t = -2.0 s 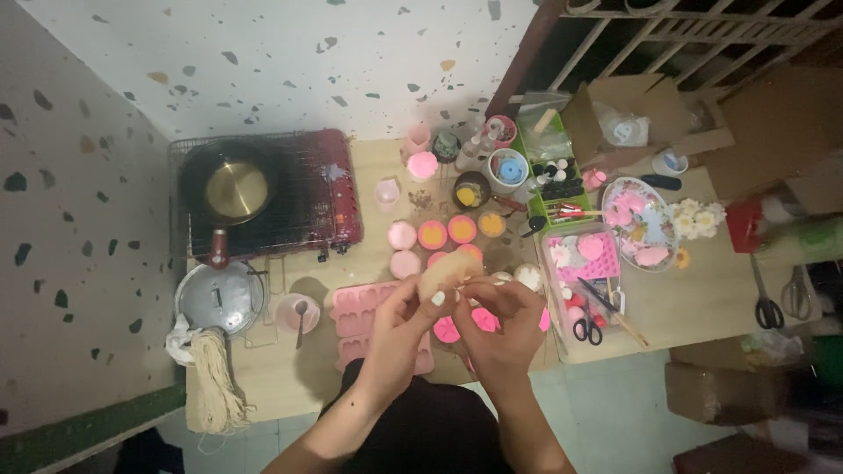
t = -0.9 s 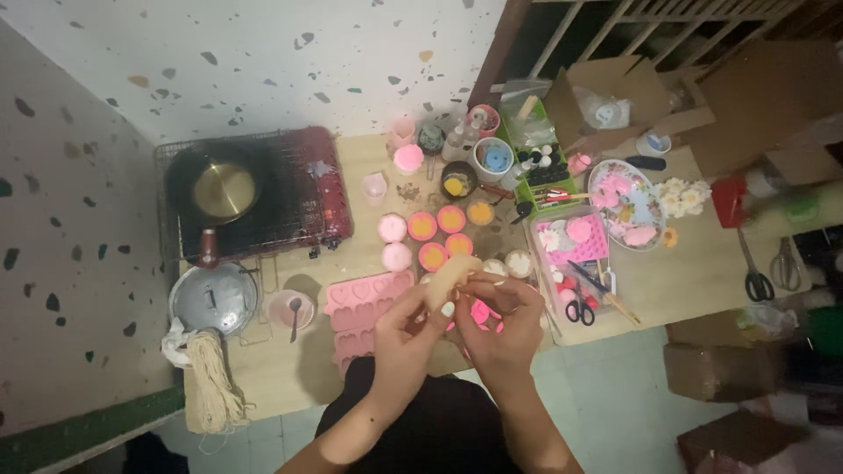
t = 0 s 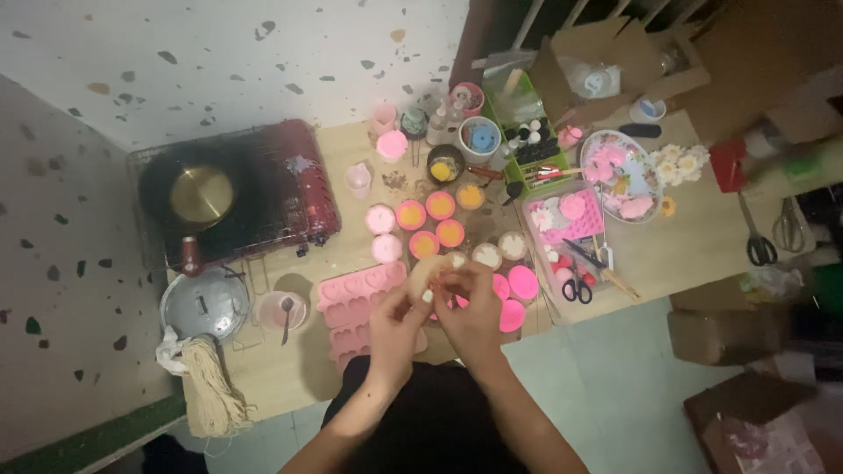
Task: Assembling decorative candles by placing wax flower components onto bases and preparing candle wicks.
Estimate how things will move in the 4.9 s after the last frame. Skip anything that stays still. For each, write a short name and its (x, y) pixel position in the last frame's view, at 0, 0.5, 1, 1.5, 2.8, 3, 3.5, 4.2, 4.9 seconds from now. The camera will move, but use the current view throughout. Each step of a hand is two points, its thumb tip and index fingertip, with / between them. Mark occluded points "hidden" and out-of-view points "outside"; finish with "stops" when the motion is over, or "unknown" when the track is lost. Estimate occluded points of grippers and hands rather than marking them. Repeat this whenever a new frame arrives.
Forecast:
round translucent beige silicone mold: (431, 275) (441, 279) (467, 241) (484, 221) (475, 216) stops
small black-handled scissors: (576, 284) (576, 284) (576, 284) (576, 284) (579, 280) (580, 270) (579, 317) (617, 350) (543, 257)
left hand: (427, 296)/(431, 288) (423, 291)/(431, 282) (450, 253)/(437, 240) (409, 332)/(404, 323) (359, 345)/(353, 343) (341, 336)/(339, 328) (357, 252)/(360, 250) (362, 261)/(362, 264) (328, 360)/(319, 357)
right hand: (434, 288)/(458, 270) (469, 287)/(468, 274) (477, 248)/(477, 243) (490, 224)/(496, 224) (570, 291)/(592, 290) (578, 288)/(599, 282) (580, 333)/(595, 326) (618, 366)/(640, 365) (553, 272)/(570, 261)

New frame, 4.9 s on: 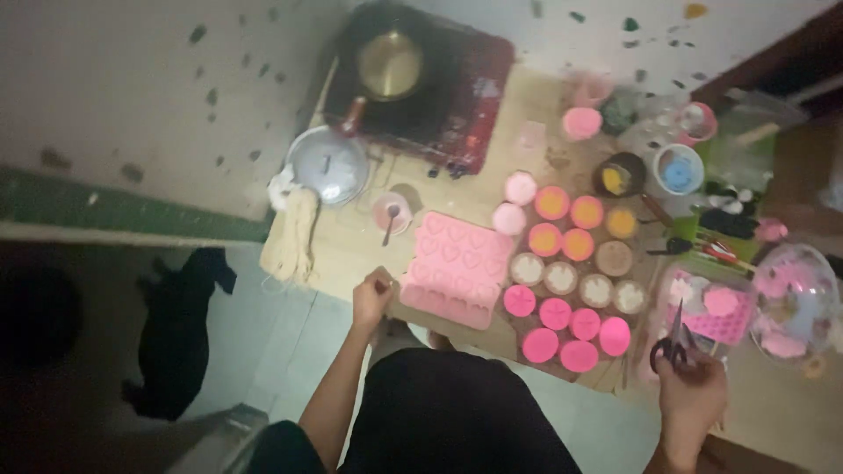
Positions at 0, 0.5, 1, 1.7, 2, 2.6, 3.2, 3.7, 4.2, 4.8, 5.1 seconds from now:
small black-handled scissors: (672, 344) (617, 348) (585, 400) (460, 333) (427, 310) (383, 287) (341, 287) (355, 284) (363, 285) (363, 291) (365, 299)
skein of cream wick string: (292, 237) (292, 237) (292, 237) (300, 225) (275, 235) (248, 235) (233, 223) (258, 229) (270, 228) stops
small plastic cup with spoon: (391, 213) (396, 225) (424, 193) stops
metal wire holder: (371, 192) (371, 192) (365, 198) (385, 172) stops
left hand: (392, 288)/(386, 281) (397, 249)/(377, 219) (404, 235)/(381, 207) (292, 242)/(290, 239) (284, 224)/(288, 213) (232, 168)/(232, 157) (326, 222)/(329, 196) (358, 244)/(368, 212) (362, 245)/(371, 241) stops
right hand: (660, 359)/(687, 362) (612, 360)/(640, 358) (585, 395)/(584, 401) (475, 342)/(476, 333) (444, 321)/(450, 310) (405, 303)/(413, 291) (375, 314)/(385, 298) (380, 305)/(389, 304) (387, 301)/(388, 304) (385, 306)/(385, 307) (386, 307)/(385, 313)

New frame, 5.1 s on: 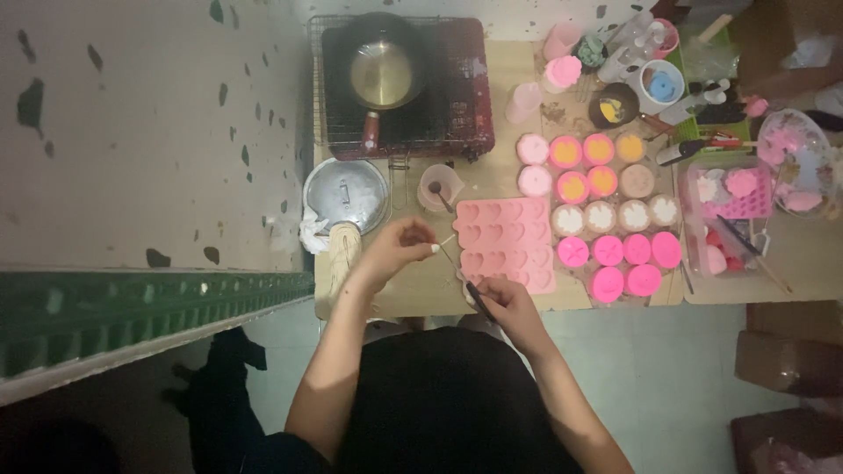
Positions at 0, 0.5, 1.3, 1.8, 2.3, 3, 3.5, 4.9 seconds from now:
small black-handled scissors: (473, 290) (479, 297) (481, 314) (472, 307) (474, 306) (482, 305) (491, 317) (472, 315)
left hand: (432, 250)/(435, 238) (442, 268)/(454, 255) (449, 271)/(444, 253) (451, 268)/(447, 253) (445, 263)/(450, 257) (446, 282)/(459, 270) (431, 278)/(431, 262) (440, 294)/(453, 283)
right hand: (473, 297)/(473, 303) (486, 310)/(492, 319) (487, 325)/(489, 328) (477, 317)/(492, 328) (481, 315)/(487, 328) (490, 312)/(497, 324) (497, 320)/(497, 334) (479, 320)/(484, 332)

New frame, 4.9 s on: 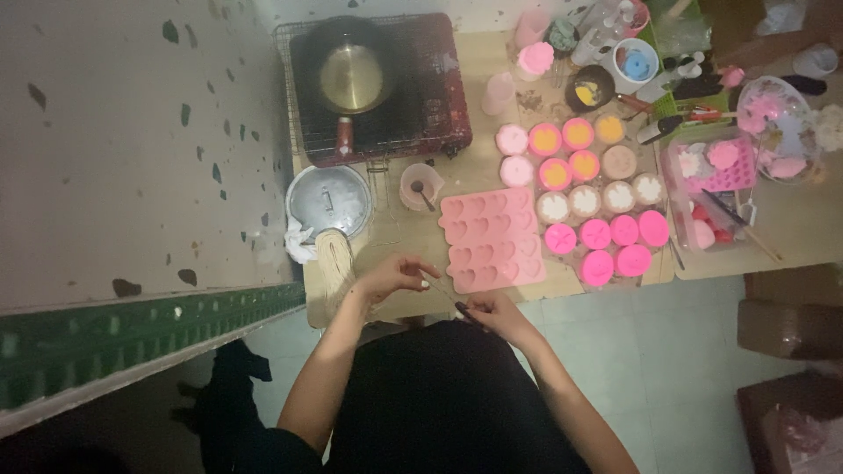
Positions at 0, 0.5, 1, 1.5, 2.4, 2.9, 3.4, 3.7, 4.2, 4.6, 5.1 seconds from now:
small black-handled scissors: (458, 305) (475, 308) (455, 304) (450, 302) (463, 304) (460, 308) (444, 308) (442, 305) (453, 290) (465, 277) (476, 278)
skein of cream wick string: (331, 274) (334, 273) (331, 271) (331, 269) (333, 272) (333, 272) (334, 268) (333, 267) (338, 259) (349, 255) (348, 252)
left hand: (424, 287)/(437, 275) (419, 282)/(429, 265) (426, 266)/(428, 256) (426, 261)/(431, 253) (420, 279)/(430, 263) (415, 274)/(413, 252) (420, 271)/(421, 257) (418, 269)/(422, 257) (421, 245)/(426, 238) (429, 252)/(445, 236) (424, 265)/(441, 248)
right hand: (466, 310)/(472, 321) (479, 310)/(482, 325) (458, 311)/(462, 318) (454, 308)/(461, 318) (467, 308)/(473, 321) (463, 312)/(471, 325) (446, 314)/(457, 321) (447, 313)/(456, 320) (455, 295)/(462, 306) (467, 279)/(473, 294) (478, 283)/(483, 296)

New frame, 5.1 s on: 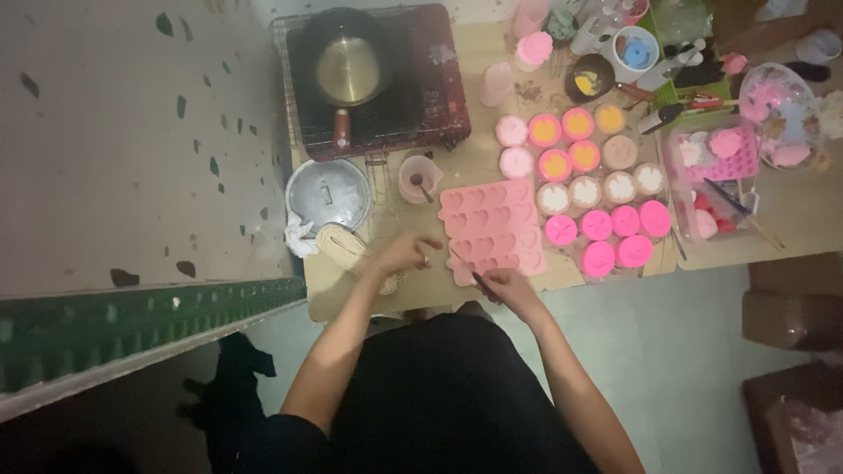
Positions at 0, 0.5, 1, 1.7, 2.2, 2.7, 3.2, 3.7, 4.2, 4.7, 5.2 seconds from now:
small black-handled scissors: (476, 276) (472, 276) (459, 264) (461, 263) (461, 264) (461, 267) (470, 282) (466, 265) (461, 267) (456, 266) (454, 266)
left hand: (424, 264)/(440, 248) (431, 246)/(432, 224) (430, 233)/(434, 212) (430, 238)/(436, 225) (427, 253)/(439, 234) (428, 255)/(439, 236) (420, 258)/(424, 240) (426, 243)/(430, 220) stops
right hand: (478, 282)/(483, 295) (479, 281)/(483, 292) (462, 268)/(467, 278) (463, 266)/(468, 278) (465, 268)/(467, 278) (464, 268)/(468, 280) (474, 284)/(477, 295) (472, 270)/(472, 279) (463, 271)/(471, 280) stops

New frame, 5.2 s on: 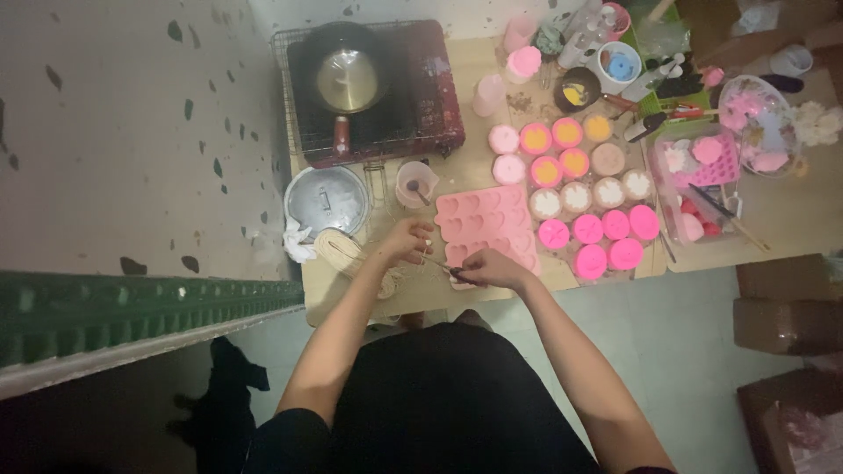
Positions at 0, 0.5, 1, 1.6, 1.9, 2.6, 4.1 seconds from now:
small black-handled scissors: (452, 270) (454, 275) (452, 276) (451, 276) (453, 278) (458, 286) (455, 300)
left hand: (427, 248)/(431, 231) (424, 262)/(436, 250) (421, 266)/(435, 251) (421, 268)/(436, 252) (422, 269)/(435, 252) (428, 263)/(429, 242) (386, 285)/(392, 272)
right hand: (456, 276)/(472, 286) (459, 281)/(476, 289) (455, 282)/(466, 291) (458, 279)/(466, 291) (460, 281)/(471, 294) (460, 289)/(474, 301) (456, 306)/(468, 314)

